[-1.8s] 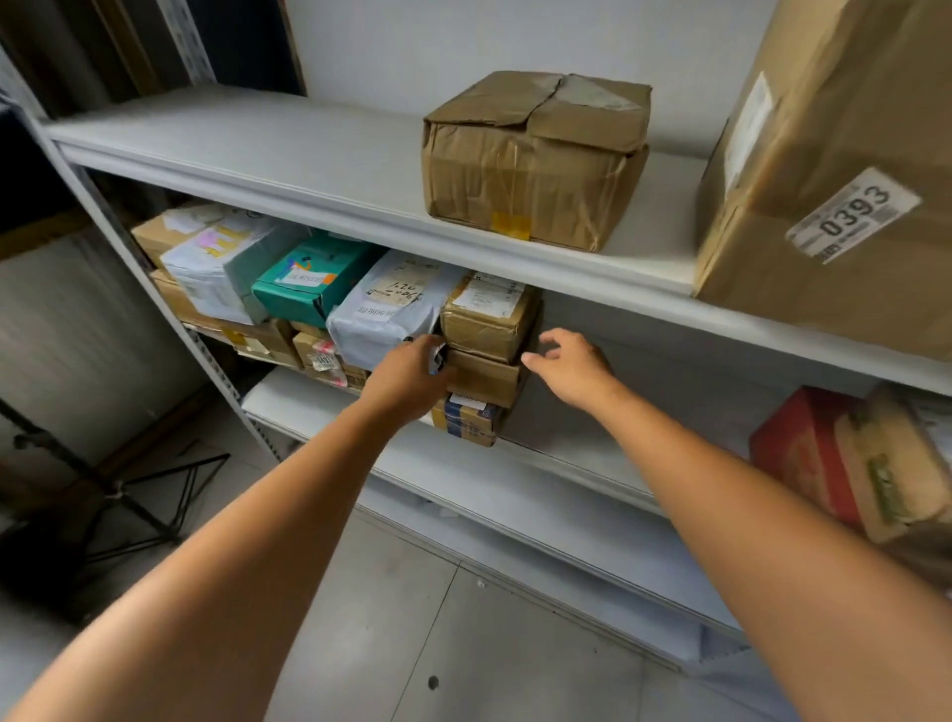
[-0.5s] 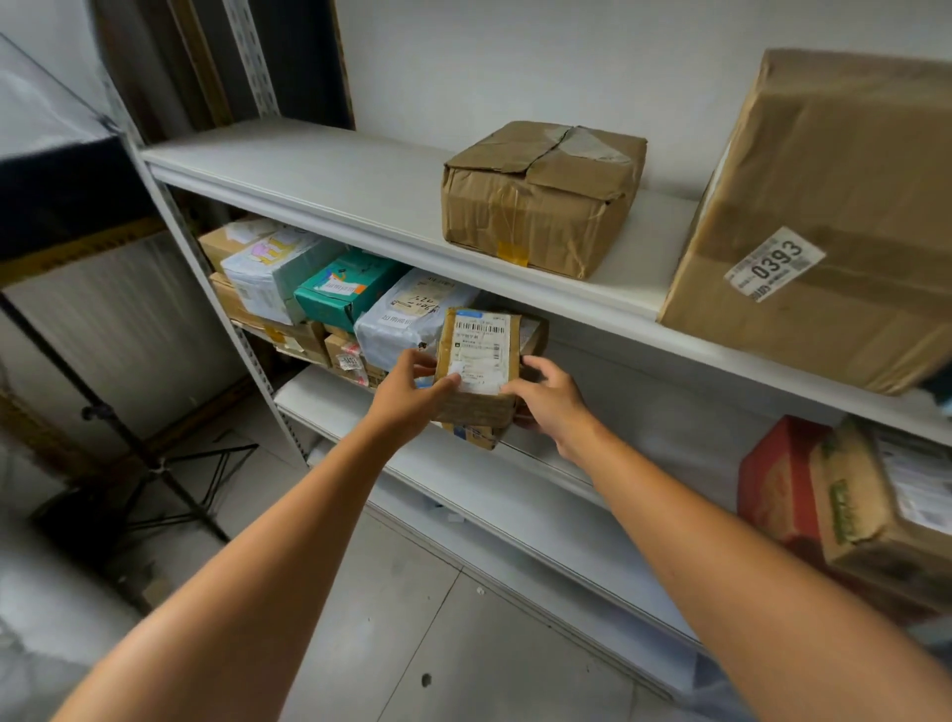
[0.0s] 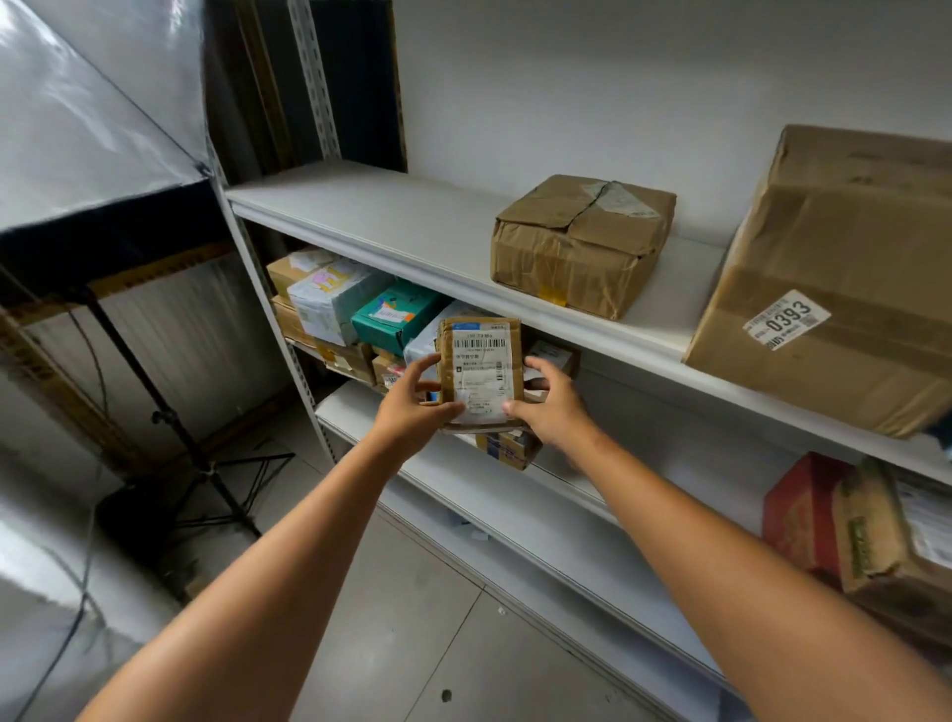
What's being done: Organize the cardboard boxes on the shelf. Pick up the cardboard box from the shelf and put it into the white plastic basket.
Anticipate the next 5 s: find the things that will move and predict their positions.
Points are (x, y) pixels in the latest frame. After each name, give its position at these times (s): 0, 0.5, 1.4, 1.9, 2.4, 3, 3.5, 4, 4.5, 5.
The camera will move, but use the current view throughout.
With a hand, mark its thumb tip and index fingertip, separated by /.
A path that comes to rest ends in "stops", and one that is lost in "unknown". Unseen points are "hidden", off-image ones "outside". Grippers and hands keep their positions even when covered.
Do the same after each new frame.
small cardboard box with blue-topped label: (482, 372) (440, 349) (396, 330) (406, 342) (471, 369) (692, 471) (716, 511) (707, 509) (702, 500) (705, 495)
left hand: (464, 407)/(444, 357) (427, 385)/(404, 322) (378, 359)/(359, 306) (377, 367)/(369, 317) (453, 390)/(439, 337) (675, 491)/(663, 434) (700, 528)/(691, 480) (691, 520)/(683, 480) (626, 484)/(618, 467) (508, 420)/(498, 408)
right hand: (504, 404)/(525, 357) (477, 384)/(487, 333) (416, 368)/(436, 311) (402, 388)/(439, 319) (486, 401)/(513, 352) (708, 504)/(744, 466) (731, 546)/(754, 523) (717, 531)/(739, 516) (705, 500)/(717, 484) (576, 419)/(588, 413)

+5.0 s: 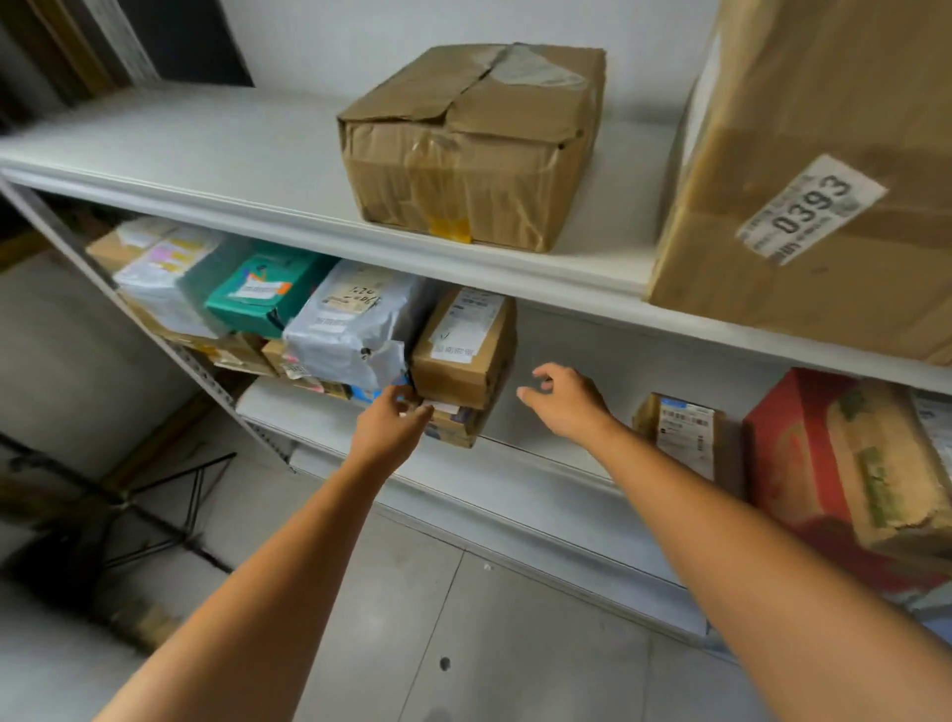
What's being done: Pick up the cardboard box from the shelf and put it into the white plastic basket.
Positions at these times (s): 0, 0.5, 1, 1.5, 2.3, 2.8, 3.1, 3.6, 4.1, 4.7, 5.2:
plain brown cardboard box with white label: (466, 345) (462, 342) (475, 379) (367, 424) outside outside hidden hidden hidden hidden hidden
left hand: (431, 405)/(418, 390) (442, 382)/(418, 361) (455, 414)/(436, 393) (362, 474)/(308, 424) outside unknown
right hand: (517, 387)/(533, 372) (479, 353)/(508, 332) (500, 403)/(522, 366) (426, 473)/(425, 376) outside outside unknown

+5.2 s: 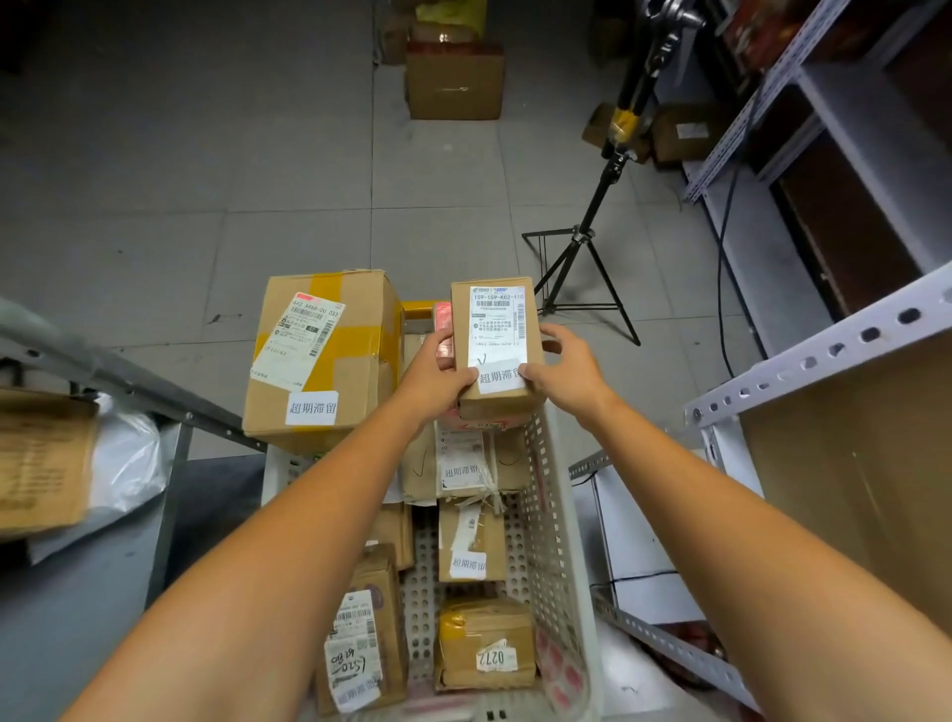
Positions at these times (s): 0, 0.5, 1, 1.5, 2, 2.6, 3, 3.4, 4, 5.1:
left hand: (474, 375)/(454, 331) (477, 374)/(471, 342) (599, 471)/(611, 413) outside unknown
right hand: (526, 370)/(539, 326) (564, 392)/(581, 354) (776, 601)/(806, 542) outside unknown

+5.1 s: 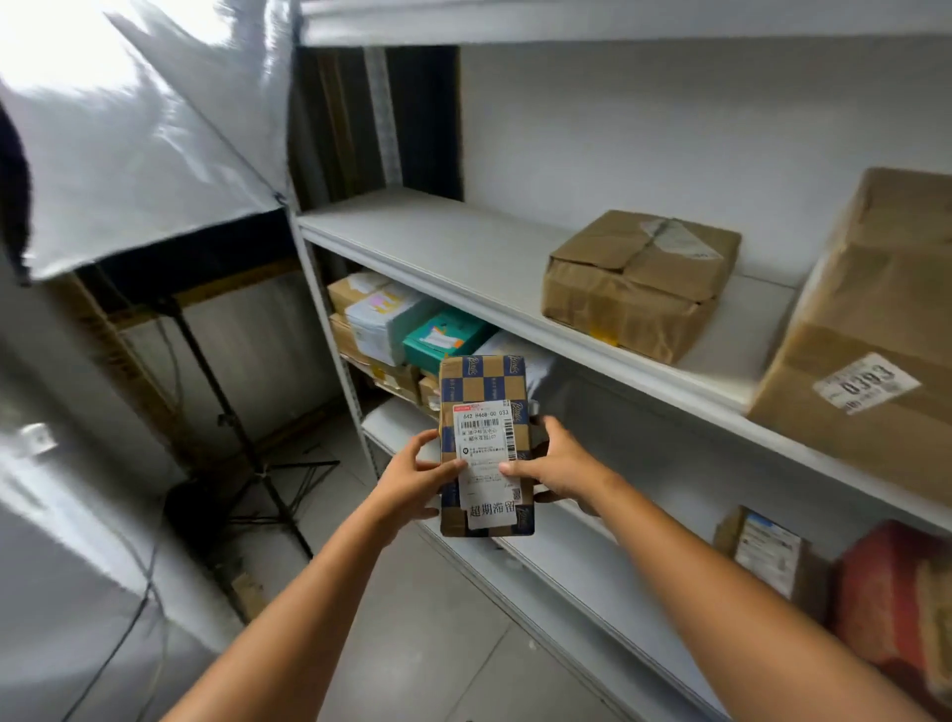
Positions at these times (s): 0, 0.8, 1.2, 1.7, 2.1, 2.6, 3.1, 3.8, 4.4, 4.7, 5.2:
blue checkered cardboard box: (485, 444) (244, 499) outside outside outside outside outside outside outside outside outside
left hand: (467, 463)/(443, 434) (228, 525)/(165, 526) outside unknown
right hand: (501, 472)/(522, 428) (265, 498)/(274, 452) outside/(118, 649) outside unknown

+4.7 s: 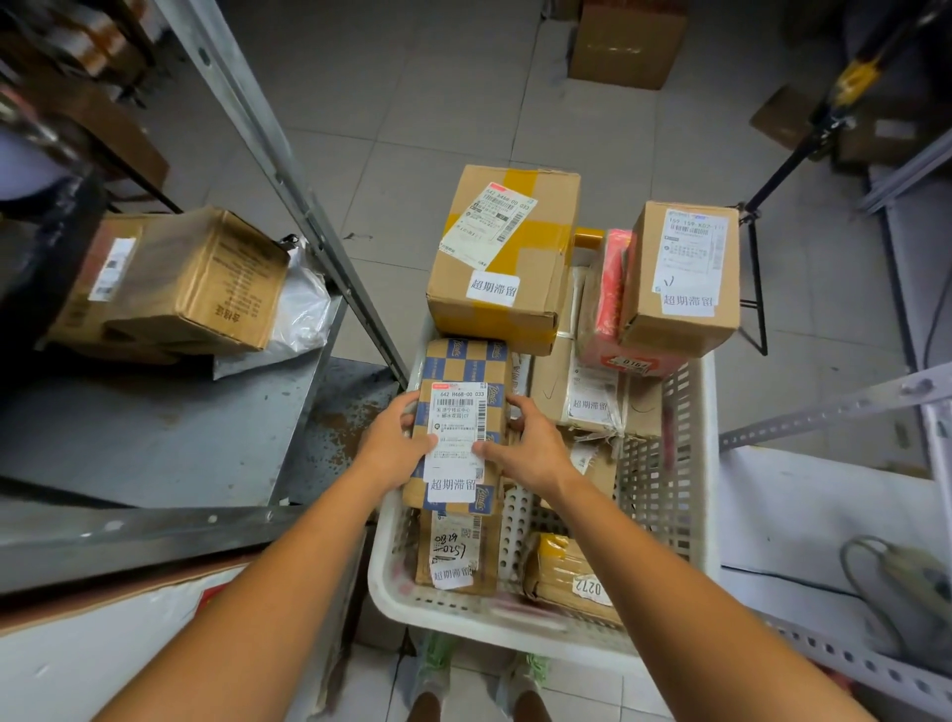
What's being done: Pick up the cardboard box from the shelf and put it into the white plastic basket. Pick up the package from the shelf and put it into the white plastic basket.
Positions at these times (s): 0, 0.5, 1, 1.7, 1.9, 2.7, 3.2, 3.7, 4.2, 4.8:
blue checkered cardboard box: (457, 426) (454, 453) (476, 487) stops
left hand: (433, 437)/(424, 390) (424, 473)/(417, 426) (436, 424)/(433, 387) outside outside unknown
right hand: (472, 447)/(505, 393) (469, 486)/(500, 429) (556, 453)/(587, 416) outside unknown

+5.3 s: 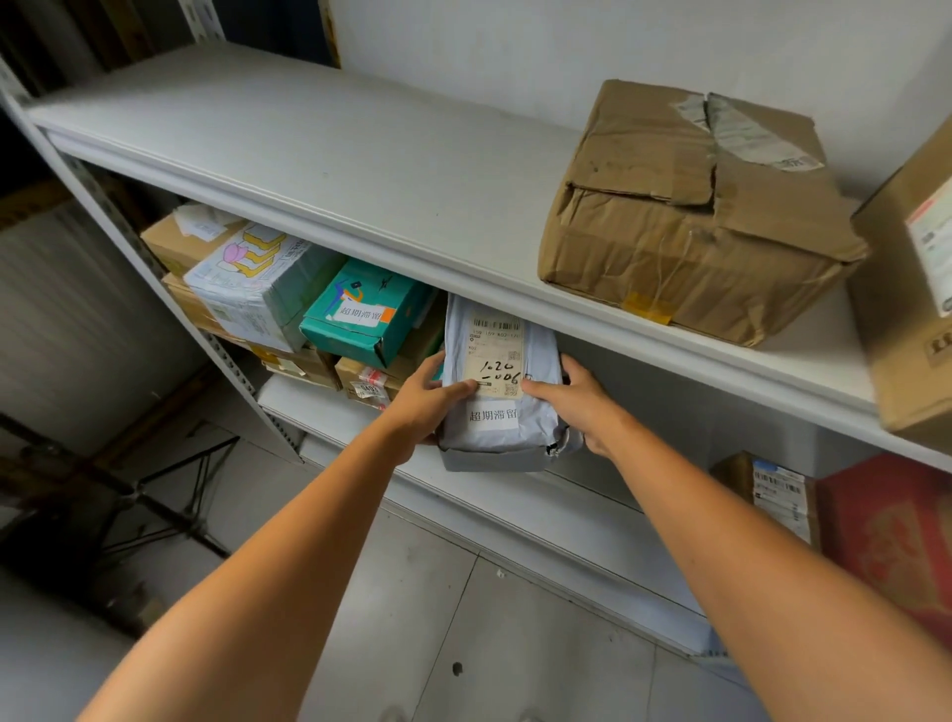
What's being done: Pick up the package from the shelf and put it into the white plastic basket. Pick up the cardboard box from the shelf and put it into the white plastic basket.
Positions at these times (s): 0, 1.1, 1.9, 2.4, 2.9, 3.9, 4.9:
grey plastic-wrapped package: (500, 381) (375, 686) hidden hidden hidden outside hidden
left hand: (475, 386)/(450, 356) outside/(292, 712) unknown
right hand: (522, 384)/(534, 364) (444, 718)/(423, 598) outside unknown

